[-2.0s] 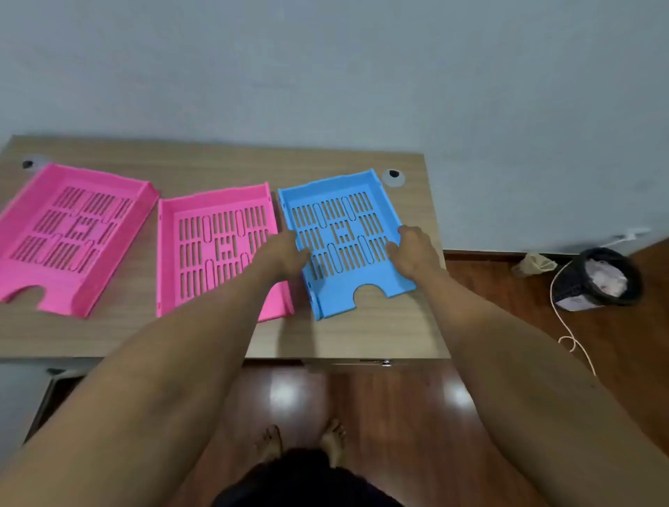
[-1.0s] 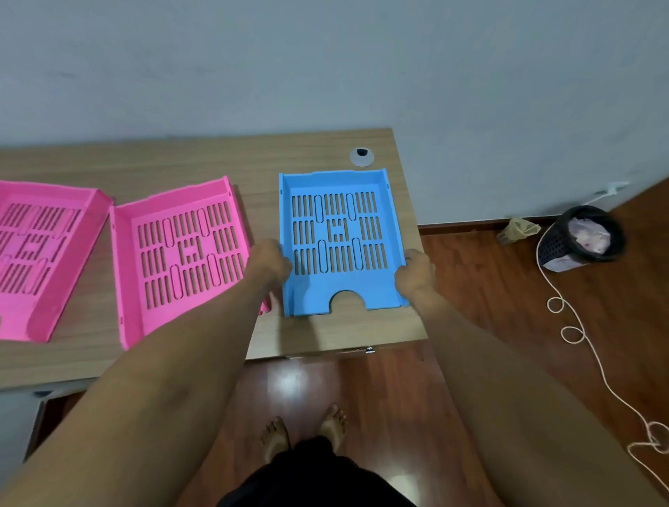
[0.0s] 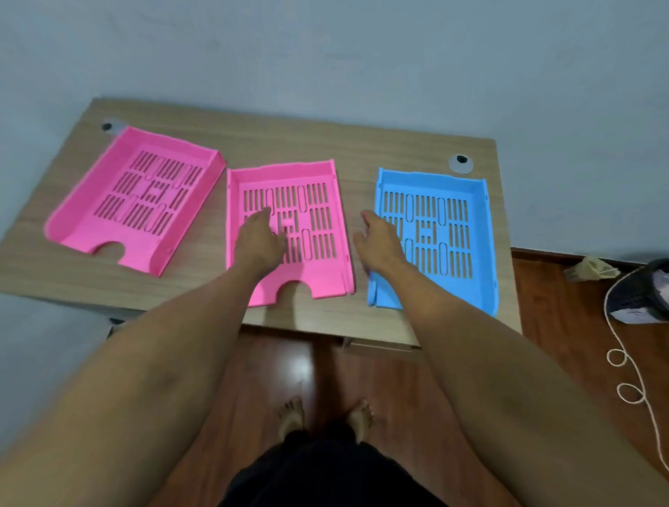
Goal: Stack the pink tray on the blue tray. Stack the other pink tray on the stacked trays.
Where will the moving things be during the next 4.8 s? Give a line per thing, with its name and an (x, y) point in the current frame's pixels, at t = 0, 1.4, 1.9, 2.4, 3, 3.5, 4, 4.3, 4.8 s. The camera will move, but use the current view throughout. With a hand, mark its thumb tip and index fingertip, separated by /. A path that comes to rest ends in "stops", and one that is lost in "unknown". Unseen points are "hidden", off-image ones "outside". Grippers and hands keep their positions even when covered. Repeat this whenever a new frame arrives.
pink plastic paper tray: (289, 227) (366, 208) (438, 224) stops
left hand: (281, 232)/(265, 209) (301, 227)/(306, 217) (383, 243)/(387, 231) (385, 245)/(383, 234) (384, 240)/(387, 247) (358, 221)/(341, 212) (188, 203)/(183, 189) (82, 200)/(94, 193) (35, 228)/(44, 222)
right hand: (360, 235)/(366, 216) (442, 258)/(430, 241) (525, 268)/(510, 251) (516, 255)/(503, 247) (507, 254)/(488, 266) (474, 215)/(468, 213) (288, 201)/(289, 191) (189, 207)/(200, 195) (143, 248)/(158, 232)

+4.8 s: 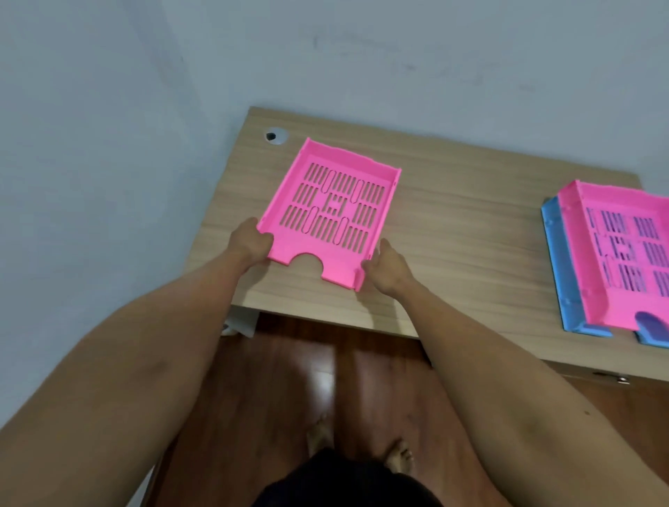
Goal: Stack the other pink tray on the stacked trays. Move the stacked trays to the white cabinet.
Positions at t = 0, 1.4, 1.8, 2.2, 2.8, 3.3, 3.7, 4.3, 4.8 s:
blue plastic paper tray: (565, 277) (565, 277) (565, 277) (565, 277) (565, 277) (565, 277) (565, 277) (565, 277) (613, 303)
pink plastic paper tray: (621, 252) (621, 252) (621, 252) (621, 252) (621, 252) (621, 252) (621, 252) (621, 252) (608, 286)
pink plastic paper tray: (332, 209) (475, 186) (609, 197) outside outside outside outside outside outside
left hand: (265, 238)/(259, 231) (426, 209)/(417, 220) (571, 224)/(562, 233) (647, 261)/(632, 267) (642, 272)/(633, 273) (662, 266)/(634, 268) (645, 266)/(629, 276) (655, 255)/(616, 265) outside/(607, 245)
right hand: (370, 264)/(375, 248) (552, 244)/(543, 229) outside outside outside outside outside outside outside

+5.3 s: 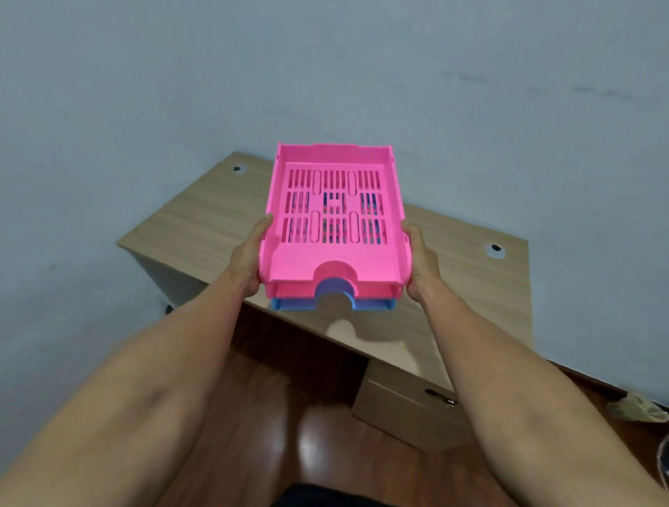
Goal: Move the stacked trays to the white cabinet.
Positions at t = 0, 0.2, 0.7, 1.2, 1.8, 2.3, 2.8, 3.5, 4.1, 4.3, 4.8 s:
blue plastic paper tray: (334, 286) (267, 299) outside outside hidden hidden hidden hidden hidden hidden hidden
pink plastic paper tray: (334, 271) (268, 281) outside outside hidden hidden hidden hidden hidden hidden hidden
pink plastic paper tray: (334, 210) (256, 218) outside hidden hidden hidden hidden hidden hidden hidden hidden
left hand: (275, 217)/(283, 229) (192, 234)/(213, 241) outside unknown
right hand: (393, 227)/(385, 241) (319, 227)/(314, 243) outside outside unknown

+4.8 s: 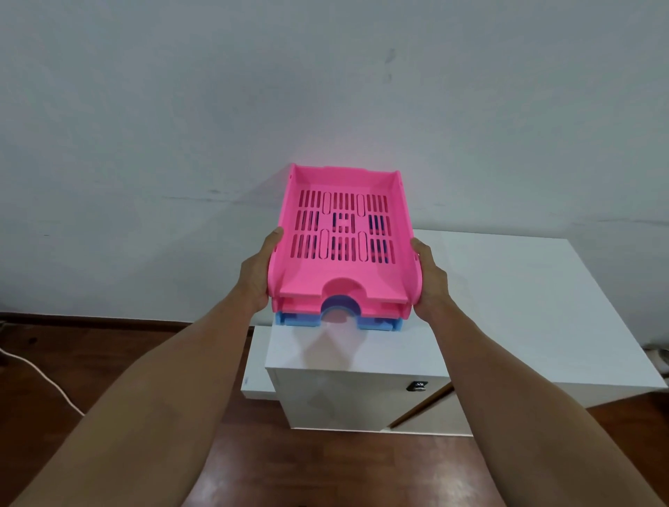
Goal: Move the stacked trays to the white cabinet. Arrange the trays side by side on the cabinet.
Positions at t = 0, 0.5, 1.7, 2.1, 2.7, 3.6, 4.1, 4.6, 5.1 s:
pink plastic paper tray: (342, 287) (343, 287) (363, 261) stops
pink plastic paper tray: (343, 229) (345, 228) (406, 218) (508, 258) (513, 338) (460, 289) (454, 270) (458, 273) (463, 267)
left hand: (286, 231)/(295, 245) (288, 230)/(295, 246) (337, 260)/(341, 236) (454, 320)/(447, 288) (467, 394)/(459, 364) (417, 347)/(398, 337) (412, 324)/(400, 334) (416, 329)/(412, 338) (387, 333)/(377, 332)
right hand: (406, 244)/(398, 258) (407, 242)/(399, 258) (509, 284)/(505, 282) (649, 341)/(630, 335) (641, 407)/(611, 399) (540, 340)/(542, 341) (531, 315)/(531, 316) (529, 309)/(530, 294) (502, 311)/(493, 288)

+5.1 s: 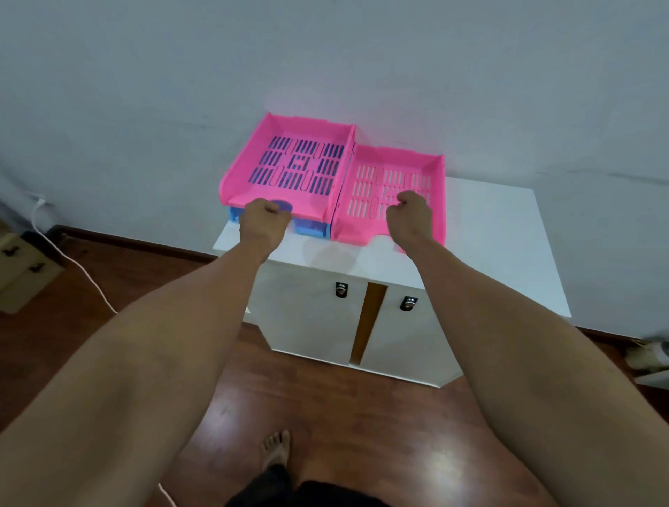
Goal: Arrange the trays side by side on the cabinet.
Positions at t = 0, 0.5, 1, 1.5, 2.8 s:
pink plastic paper tray: (296, 167) (296, 167) (284, 159) (311, 142) (517, 200)
left hand: (290, 215)/(284, 215) (235, 180)/(219, 165) (221, 181)/(233, 176) (240, 162)/(257, 160) (457, 226)/(443, 197)
right hand: (395, 212)/(398, 197) (325, 187)/(347, 176) (332, 198)/(333, 191) (370, 191)/(367, 182) (591, 254)/(572, 241)

